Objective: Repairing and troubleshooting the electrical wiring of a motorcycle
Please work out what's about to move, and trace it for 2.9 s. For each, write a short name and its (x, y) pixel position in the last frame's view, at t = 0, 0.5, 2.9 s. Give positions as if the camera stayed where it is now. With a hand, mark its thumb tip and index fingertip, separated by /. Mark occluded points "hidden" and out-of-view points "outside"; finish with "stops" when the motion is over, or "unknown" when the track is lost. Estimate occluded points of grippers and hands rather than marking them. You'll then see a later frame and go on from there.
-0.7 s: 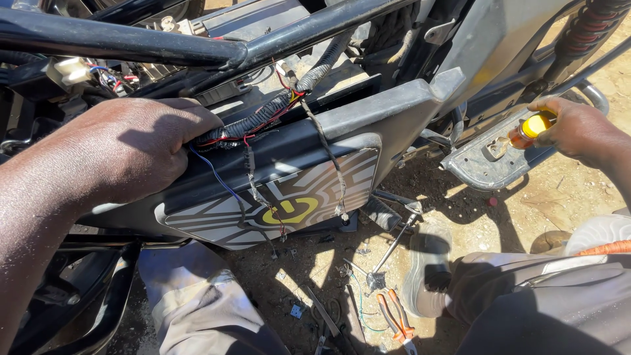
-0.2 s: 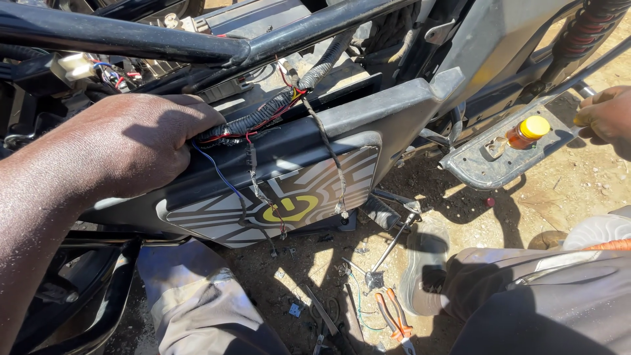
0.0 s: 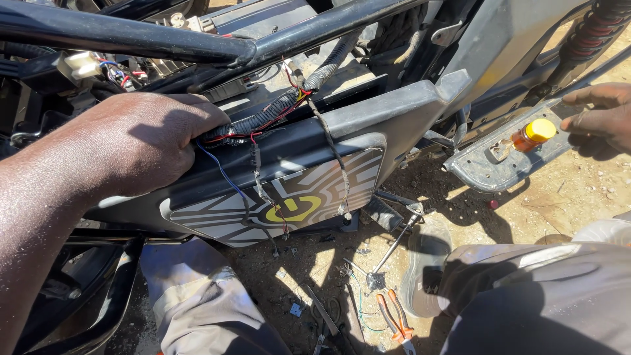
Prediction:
right hand: (561, 124)/(565, 101) (526, 252)/(510, 228) (525, 131)/(531, 130)

